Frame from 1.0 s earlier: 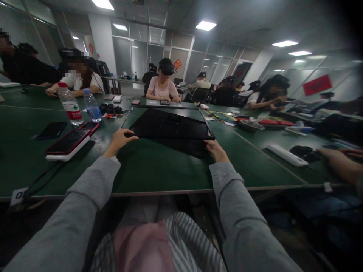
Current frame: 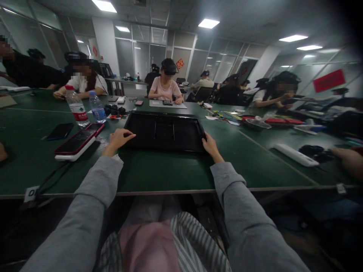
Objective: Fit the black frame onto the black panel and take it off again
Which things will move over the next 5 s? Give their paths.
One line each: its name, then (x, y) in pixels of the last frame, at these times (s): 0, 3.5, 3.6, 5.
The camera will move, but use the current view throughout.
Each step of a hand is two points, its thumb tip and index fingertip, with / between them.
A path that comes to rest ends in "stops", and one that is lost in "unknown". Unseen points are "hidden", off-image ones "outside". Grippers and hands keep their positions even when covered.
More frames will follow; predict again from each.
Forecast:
black rectangular frame: (164, 131) (249, 130) (249, 129) (166, 128)
black panel: (164, 132) (239, 134) stops
left hand: (135, 136)/(130, 136) (127, 136)/(126, 136) stops
right hand: (201, 137)/(201, 130) (241, 138)/(255, 128) (241, 138)/(255, 128) (206, 139)/(207, 135)

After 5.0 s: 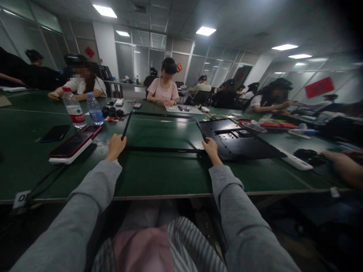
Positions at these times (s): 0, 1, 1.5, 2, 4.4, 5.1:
black rectangular frame: (164, 131) (164, 139) (165, 139) (165, 139) (171, 113) (167, 128)
black panel: (237, 138) (237, 138) (237, 138) (237, 138) hidden (167, 133)
left hand: (126, 137)/(126, 139) (128, 142)/(127, 142) (134, 137)/(131, 136) (145, 152)/(140, 148) (140, 136)/(133, 136) (140, 144)/(137, 140)

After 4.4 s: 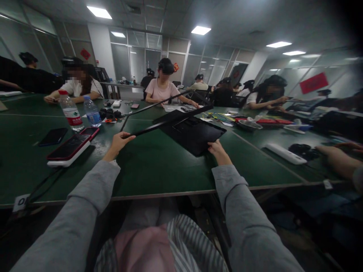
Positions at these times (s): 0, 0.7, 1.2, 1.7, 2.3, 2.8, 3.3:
black rectangular frame: (167, 113) (164, 128) (164, 132) (163, 133) (160, 133) (161, 134) (163, 138)
left hand: (137, 137)/(130, 137) (138, 145)/(135, 141) (139, 146)/(136, 144) (127, 138)/(126, 134) (123, 138)/(122, 139) stops

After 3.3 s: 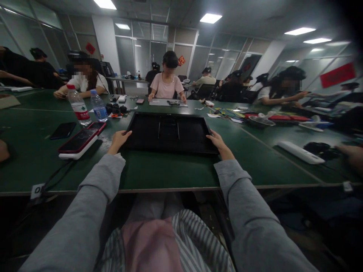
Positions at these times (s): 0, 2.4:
black rectangular frame: (169, 133) (176, 116)
black panel: (169, 133) (247, 135)
left hand: (131, 132)/(129, 135) (133, 128)/(126, 124)

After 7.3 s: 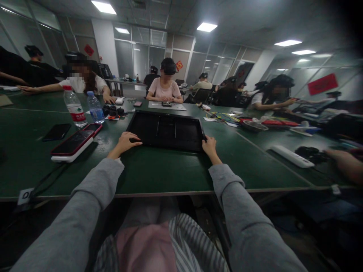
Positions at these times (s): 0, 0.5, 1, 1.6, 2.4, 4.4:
black rectangular frame: (166, 131) (167, 131) (167, 132) (166, 134) (192, 130) (170, 119)
black panel: (166, 131) (167, 131) (167, 132) (166, 134) (192, 130) (239, 138)
left hand: (141, 142)/(139, 140) (130, 138)/(131, 132) (130, 137)/(129, 135) (128, 135)/(127, 138) (125, 135)/(124, 135) (125, 126)/(127, 130)

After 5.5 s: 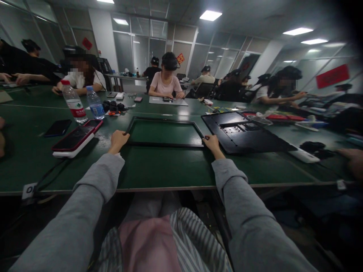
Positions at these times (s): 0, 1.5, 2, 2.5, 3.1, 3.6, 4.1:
black rectangular frame: (166, 132) (171, 132) (170, 125) (174, 113) (172, 124) (171, 128) (170, 128)
black panel: (243, 132) (243, 132) (240, 131) (190, 125) (172, 126) (171, 128) (170, 129)
left hand: (129, 134)/(129, 136) (150, 145)/(145, 141) (144, 137)/(141, 136) (142, 132)/(138, 130) (145, 139)/(143, 136) (145, 140)/(144, 138) (133, 130)/(131, 127)
right hand: (204, 139)/(204, 137) (233, 138)/(247, 130) (228, 136)/(245, 126) (209, 133)/(215, 123) (208, 133)/(209, 127) (209, 138)/(209, 130) (207, 138)/(208, 131)

